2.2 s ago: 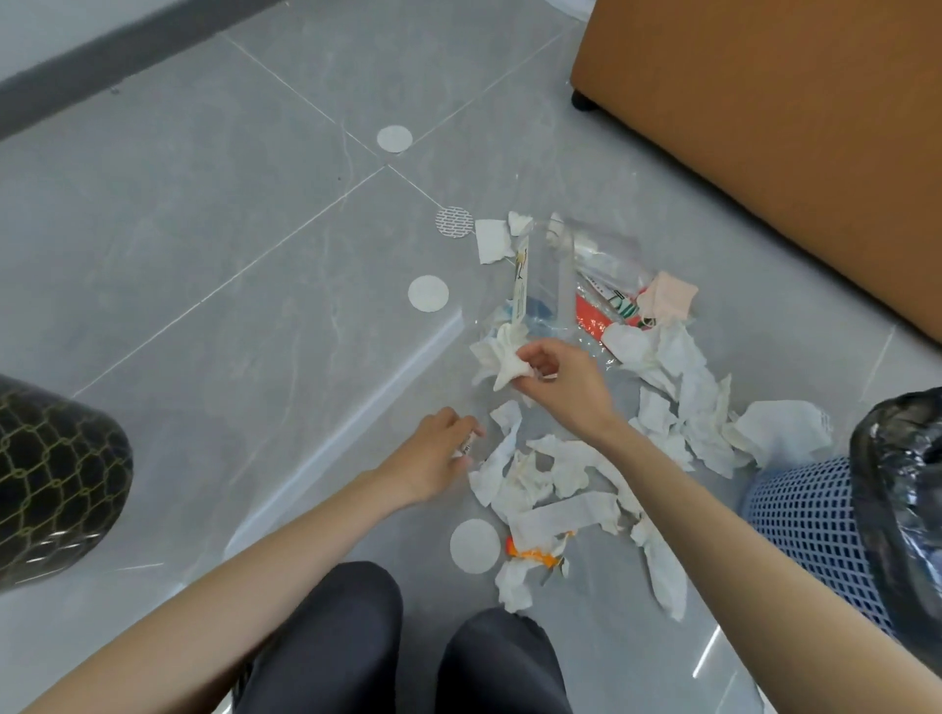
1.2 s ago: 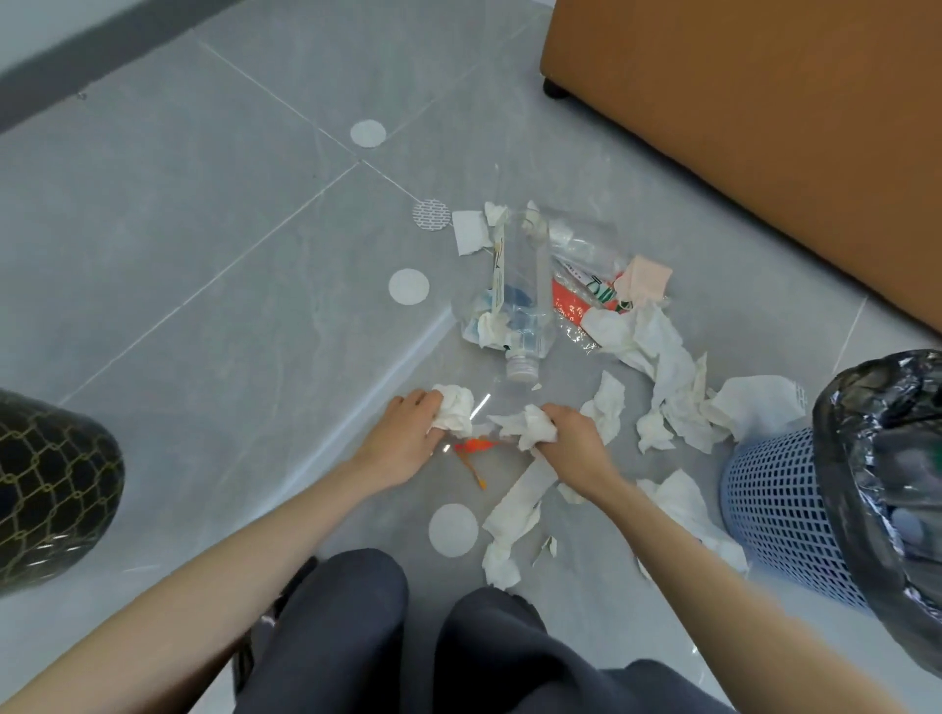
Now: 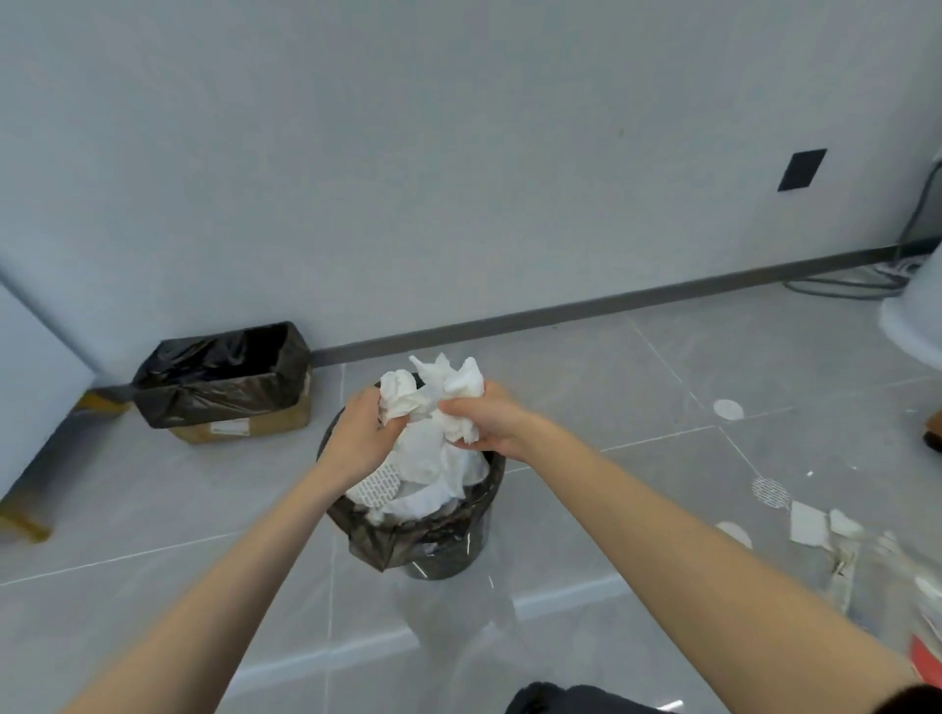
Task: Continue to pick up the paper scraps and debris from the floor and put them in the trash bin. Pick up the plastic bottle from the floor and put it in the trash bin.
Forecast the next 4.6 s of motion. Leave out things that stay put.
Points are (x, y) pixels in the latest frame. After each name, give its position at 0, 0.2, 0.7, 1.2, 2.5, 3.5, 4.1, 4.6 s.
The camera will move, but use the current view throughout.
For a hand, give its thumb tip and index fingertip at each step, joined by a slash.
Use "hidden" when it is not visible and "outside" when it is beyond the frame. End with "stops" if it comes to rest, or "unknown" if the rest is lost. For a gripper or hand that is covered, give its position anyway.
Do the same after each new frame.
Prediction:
clear plastic bottle: (880, 596) (880, 596) (880, 596) (880, 596) (880, 596) (878, 605) (932, 604) outside
small crumpled tissue wad: (397, 395) (394, 426) hidden hidden hidden hidden hidden hidden
crumpled white tissue wad: (453, 390) (435, 431) hidden hidden hidden hidden hidden hidden
left hand: (406, 410)/(397, 414) (399, 439)/(382, 409) (466, 475)/(435, 415) (462, 494)/(464, 452) (484, 426)/(485, 392) (805, 556)/(819, 530) (874, 589)/(906, 550) outside
right hand: (436, 409)/(442, 394) (428, 455)/(457, 390) (478, 459)/(485, 402) (507, 452)/(499, 431) (577, 446)/(561, 430) (864, 673)/(914, 672) outside outside

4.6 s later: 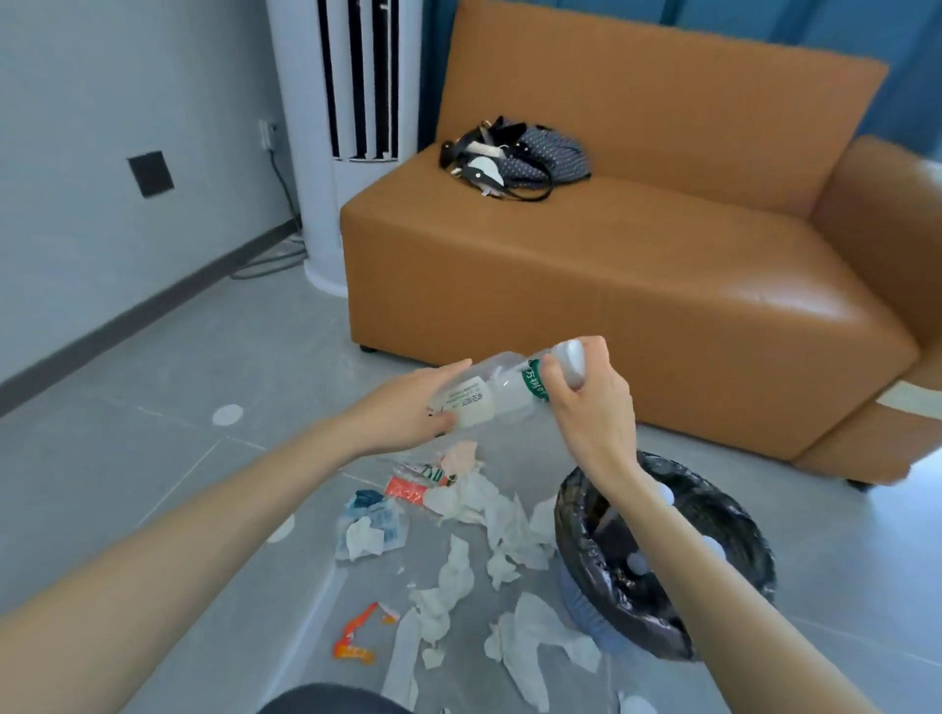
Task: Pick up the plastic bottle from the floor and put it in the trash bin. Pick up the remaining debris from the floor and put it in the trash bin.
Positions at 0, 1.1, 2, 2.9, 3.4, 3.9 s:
clear plastic bottle: (503, 387) (627, 500) (631, 516) stops
blue and clear wrapper: (369, 526) (369, 526) (369, 526) (373, 534) (355, 531) (222, 447)
bunch of white tissues: (493, 515) (493, 515) (493, 515) (430, 536) (420, 494) (289, 436)
left hand: (461, 409)/(473, 354) (552, 470)/(558, 448) (377, 459)/(388, 445) (368, 575)/(378, 523) (327, 557)/(342, 546) (187, 470)/(195, 485)
right hand: (549, 357)/(565, 369) (639, 440)/(645, 421) (467, 458)/(468, 445) (424, 549)/(428, 536) (421, 502)/(422, 495) (297, 426)/(286, 421)

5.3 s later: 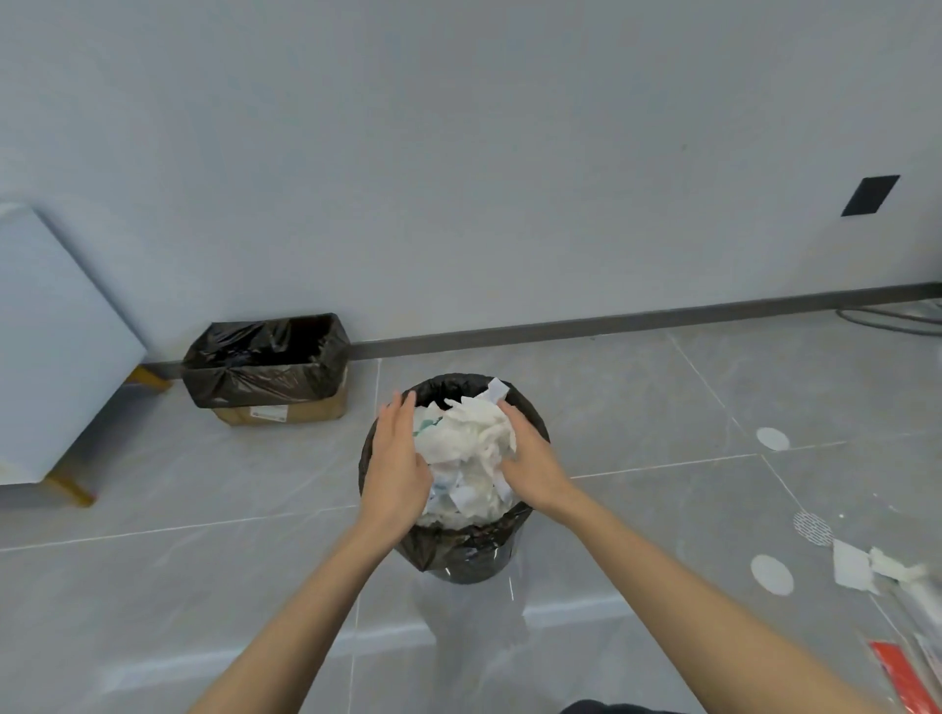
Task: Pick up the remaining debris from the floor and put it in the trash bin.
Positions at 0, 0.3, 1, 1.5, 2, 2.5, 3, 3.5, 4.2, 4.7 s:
blue and clear wrapper: (427, 427) (420, 453) stops
bunch of white tissues: (474, 434) (497, 447) hidden hidden hidden hidden hidden hidden hidden hidden
orange wrapper strip: outside outside outside outside outside outside (790, 711) outside outside (717, 517)
long white tissue strip: outside outside outside outside outside outside outside outside (795, 693) (724, 479)
crumpled white tissue scraps: outside outside outside outside outside outside outside outside outside (846, 499)
left hand: (406, 453)/(410, 388) (500, 445)/(511, 417) (494, 471)/(518, 440) (683, 460)/(692, 431) (786, 701)/(803, 678) outside outside/(793, 697) outside (788, 703)/(799, 705) (718, 498)/(728, 484)
right hand: (504, 455)/(497, 399) (565, 452)/(564, 407) (639, 465)/(615, 437) (875, 584)/(840, 538) outside outside outside outside outside (843, 512)/(849, 513)

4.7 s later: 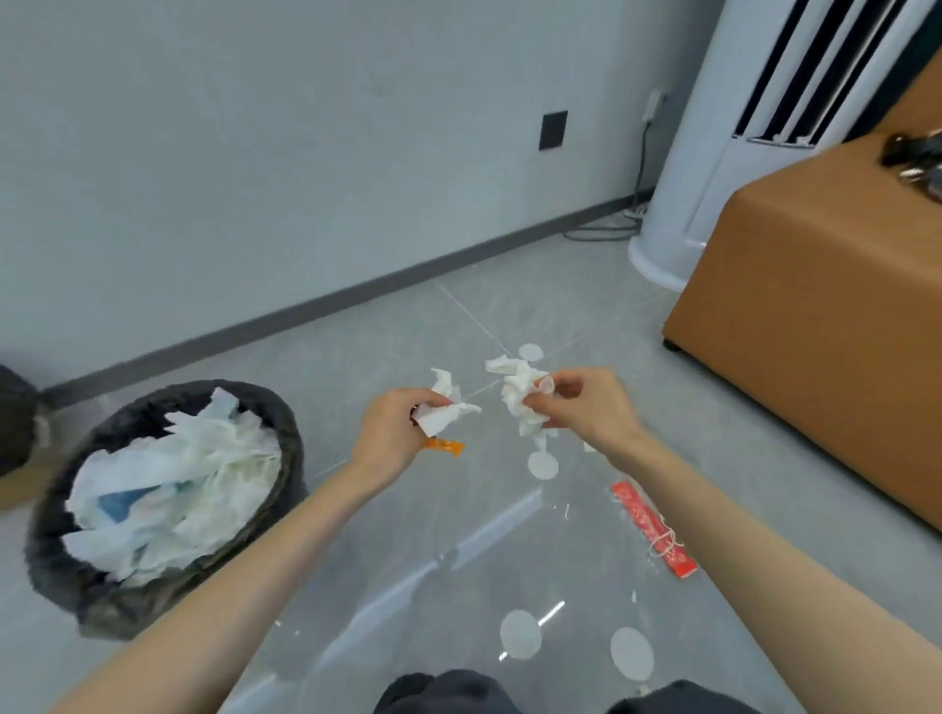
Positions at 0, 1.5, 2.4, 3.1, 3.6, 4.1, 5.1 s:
orange wrapper strip: (442, 445) (88, 479) stops
crumpled white tissue scraps: (523, 392) (223, 480) hidden hidden hidden hidden hidden
round white pad: (520, 635) hidden (525, 632) (525, 605) (562, 608) (572, 602) (642, 606)
round white pad: (631, 654) (631, 654) (631, 654) (624, 652) outside outside hidden
left hand: (443, 426)/(450, 411) (226, 401)/(244, 366) (527, 626)/(536, 586) (518, 605)/(519, 583) (559, 611)/(569, 594) (572, 605)/(582, 590) (636, 604)/(646, 589)
right hand: (527, 403)/(531, 402) (356, 404)/(338, 382) (625, 633)/(614, 599) (627, 650)/(634, 642) outside/(640, 704) outside/(647, 699) outside

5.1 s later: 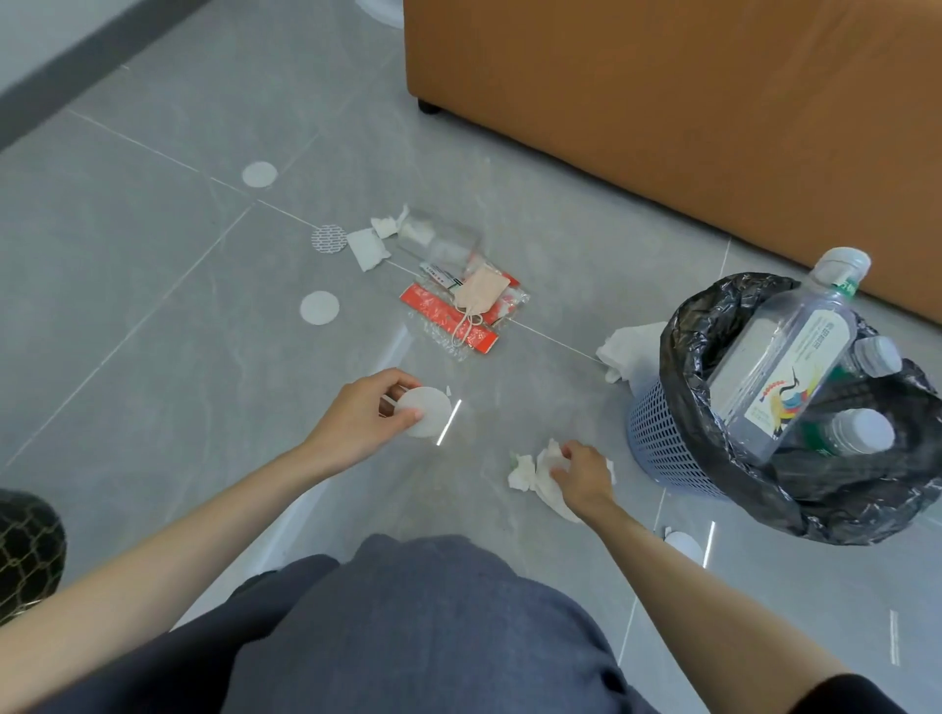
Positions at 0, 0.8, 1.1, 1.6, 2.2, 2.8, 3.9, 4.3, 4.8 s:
round white pad: (424, 411) outside outside outside hidden hidden hidden hidden hidden
large white tissue: (553, 477) outside outside outside outside outside hidden hidden hidden
left hand: (420, 410)/(425, 392) outside outside outside outside outside (273, 272)/(270, 252) (248, 273)/(241, 257) (243, 274)/(240, 256)
right hand: (559, 465)/(561, 456) outside outside outside outside outside (344, 241)/(333, 224) (280, 211)/(271, 186) (261, 210)/(255, 188)

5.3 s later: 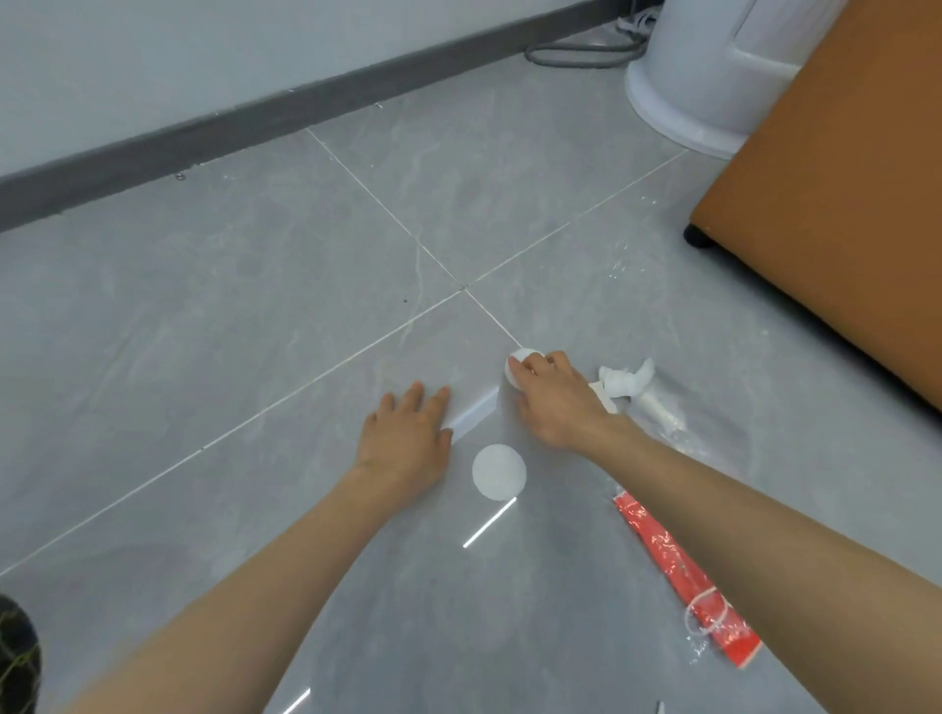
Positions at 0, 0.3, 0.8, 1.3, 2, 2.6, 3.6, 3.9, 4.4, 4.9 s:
round white pad: (499, 471) (507, 472) (499, 515) (486, 490) (485, 481) (613, 533) (426, 503) hidden hidden hidden
round white pad: (523, 365) (570, 386) (573, 437) (542, 448) (562, 440) (709, 550) (555, 444) hidden hidden hidden
round printed seal: (534, 376) (534, 376) (561, 482) (571, 439) (572, 453) (715, 567) (571, 467) hidden hidden outside
square white paper: (584, 453) (587, 477) (592, 518) (591, 490) (565, 501) (704, 606) (583, 700) hidden hidden hidden
red and clear plastic package: (687, 574) (687, 574) (687, 574) (687, 574) (687, 574) (665, 624) outside hidden hidden hidden
pink face mask: hidden hidden (790, 565) (790, 565) (790, 565) (763, 673) hidden hidden hidden hidden
left hand: (448, 425)/(443, 381) (518, 495)/(505, 430) (505, 538)/(485, 477) (492, 492)/(472, 466) (492, 481)/(470, 459) (630, 535)/(606, 530) (458, 539)/(423, 427) unknown
right hand: (523, 394)/(513, 357) (572, 425)/(556, 385) (557, 492)/(567, 448) (568, 441)/(583, 415) (567, 462)/(576, 467) (714, 577)/(720, 576) (567, 519)/(597, 435) unknown

